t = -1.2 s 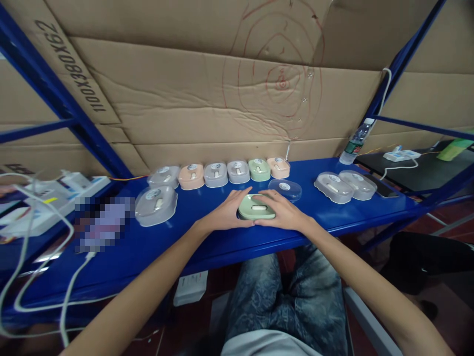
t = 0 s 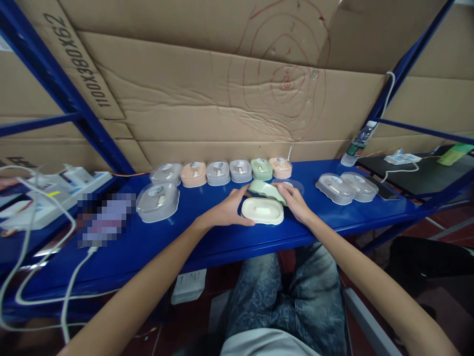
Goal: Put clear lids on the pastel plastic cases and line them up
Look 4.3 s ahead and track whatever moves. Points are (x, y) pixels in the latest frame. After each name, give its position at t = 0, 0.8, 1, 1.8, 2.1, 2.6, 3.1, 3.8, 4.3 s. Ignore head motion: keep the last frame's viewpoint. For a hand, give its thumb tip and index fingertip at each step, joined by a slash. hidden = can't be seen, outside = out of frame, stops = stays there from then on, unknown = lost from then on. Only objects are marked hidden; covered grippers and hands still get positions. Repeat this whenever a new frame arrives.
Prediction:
green oval plastic case: (266, 191) (266, 208) (268, 208) (264, 208) (265, 208) (281, 199) (316, 190) (322, 191) (322, 191)
clear oval lid: (293, 186) (283, 184) (283, 187) (264, 203) (265, 203) (278, 196) (312, 186) (316, 186) (319, 186)
clear oval lid: (281, 163) (281, 163) (281, 163) (281, 163) (281, 163) (281, 163) (281, 163) (281, 163) (284, 173)
left hand: (256, 226)/(256, 185) (257, 225)/(257, 186) (257, 224)/(257, 185) (259, 223)/(257, 185) (259, 223)/(260, 189) (259, 224)/(261, 190) (260, 218)/(261, 196) (259, 216)/(261, 196) (256, 204)/(257, 188)
right hand: (277, 186)/(268, 186) (282, 196)/(280, 180) (283, 199)/(281, 185) (266, 219)/(258, 199) (267, 221)/(258, 200) (278, 212)/(280, 194) (309, 200)/(319, 185) (286, 183)/(294, 164) (276, 196)/(280, 177)

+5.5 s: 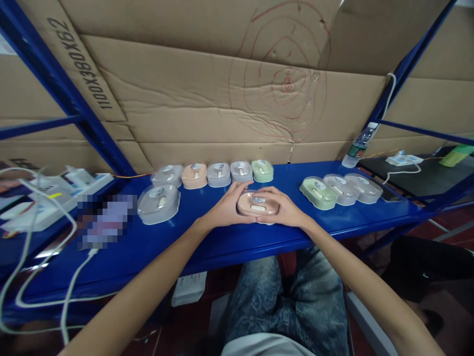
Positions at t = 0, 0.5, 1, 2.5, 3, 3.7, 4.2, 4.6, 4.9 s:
peach oval plastic case: (258, 207) (259, 209) (261, 208) (269, 187) (269, 187) (258, 210) (261, 212) (260, 212) (257, 209)
clear oval lid: (258, 202) (275, 186) (275, 189) hidden hidden hidden (278, 190) (264, 198) (257, 204)
right hand: (257, 221)/(252, 196) (274, 188)/(273, 181) (276, 192)/(275, 186) (278, 187)/(273, 187) (281, 185)/(274, 188) (269, 207)/(261, 192) (277, 200)/(277, 191) (267, 204)/(266, 188) (254, 219)/(252, 202)

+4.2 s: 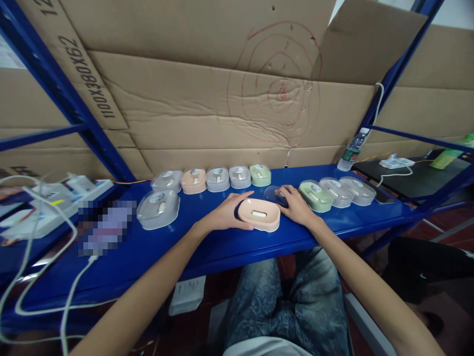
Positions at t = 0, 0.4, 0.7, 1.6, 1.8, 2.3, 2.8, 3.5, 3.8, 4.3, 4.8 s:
peach oval plastic case: (259, 215) (258, 215) (255, 212) (258, 215) (259, 215) (271, 198) (328, 159) (328, 167) (329, 171) stops
clear oval lid: (276, 194) (262, 201) (255, 207) (258, 210) (259, 210) (272, 194) (328, 157) (329, 163) stops
green oval plastic case: (260, 175) (260, 175) (260, 175) (260, 175) (260, 175) (260, 175) (260, 175) (260, 175) (260, 175) (257, 207) (257, 213)
clear oval lid: (260, 170) (260, 170) (260, 170) (260, 170) (260, 170) (260, 170) (260, 170) (260, 170) (260, 170) (257, 202) (264, 198)
left hand: (253, 230)/(254, 192) (254, 229)/(252, 189) (255, 229)/(252, 189) (256, 228)/(256, 191) (256, 228)/(255, 192) (257, 225)/(249, 185) (257, 221)/(252, 187) (256, 221)/(252, 189) (252, 208)/(250, 192) (251, 215)/(248, 187) (254, 228)/(251, 188)
right hand: (275, 203)/(275, 194) (266, 207)/(264, 191) (253, 222)/(251, 205) (261, 231)/(254, 207) (262, 231)/(255, 208) (273, 210)/(268, 185) (322, 163)/(336, 155) unknown

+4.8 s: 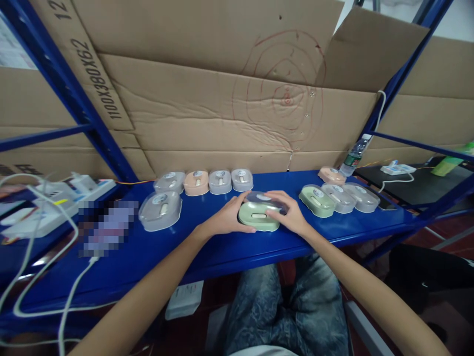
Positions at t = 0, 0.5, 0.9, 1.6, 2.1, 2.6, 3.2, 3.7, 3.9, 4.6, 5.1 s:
green oval plastic case: (258, 217) (254, 213) (250, 213) (278, 184) (263, 190) (259, 202) (255, 211) (251, 214) (251, 215) (254, 211) (253, 211)
clear oval lid: (267, 202) (273, 192) (280, 193) stops
white oval base tray: hidden hidden hidden (253, 217) (251, 222) (253, 224) (251, 228) (249, 228) hidden hidden hidden
left hand: (256, 232)/(253, 191) (248, 232)/(251, 195) (246, 231)/(249, 194) (243, 232)/(248, 194) (239, 237)/(249, 208) (239, 241)/(247, 211) (242, 237)/(244, 209) (246, 235)/(245, 209) (247, 233)/(248, 207) (247, 224)/(249, 199) (247, 224)/(248, 198)
right hand: (263, 216)/(261, 198) (273, 200)/(274, 189) (251, 228)/(247, 202) (291, 174)/(274, 181) (270, 189)/(266, 191) (258, 207)/(259, 197) (256, 218)/(255, 203) (253, 228)/(250, 210) (252, 230)/(248, 210) outside (277, 197)/(273, 180)

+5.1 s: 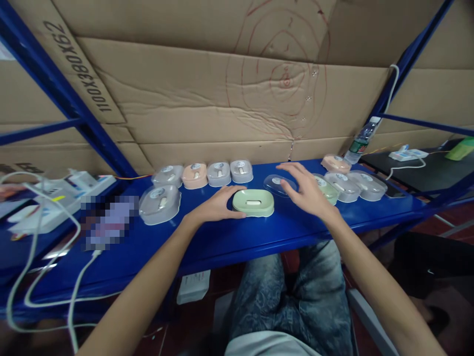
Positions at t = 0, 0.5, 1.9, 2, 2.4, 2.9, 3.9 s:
green oval plastic case: (253, 203) (255, 202) (255, 203) (255, 202) (299, 148) (305, 154) (315, 163)
clear oval lid: (279, 184) (273, 180) (256, 199) (256, 197) (299, 143) (305, 150) (314, 159)
left hand: (247, 217)/(248, 190) (249, 215)/(246, 183) (250, 216)/(250, 185) (250, 216)/(249, 184) (251, 211)/(245, 179) (251, 213)/(247, 185) (250, 209)/(247, 188)
right hand: (277, 188)/(273, 171) (274, 189)/(272, 173) (258, 221)/(252, 193) (258, 220)/(253, 193) (296, 158)/(301, 140) unknown

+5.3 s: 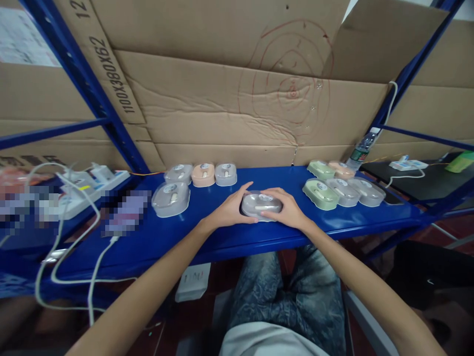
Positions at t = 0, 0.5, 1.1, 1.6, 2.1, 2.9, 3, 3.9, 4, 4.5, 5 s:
grey oval plastic case: (260, 208) (260, 207) (259, 204) (268, 187) (257, 205) stops
clear oval lid: (261, 202) (279, 183) (282, 184) (282, 184) (282, 184) (282, 184) (280, 183) (256, 202) stops
right hand: (261, 213)/(261, 193) (276, 189)/(280, 178) (257, 211)/(257, 192) (276, 183)/(271, 188) (256, 215)/(256, 198) (270, 193)/(267, 179) (273, 188)/(274, 174) (255, 214)/(250, 197) stops

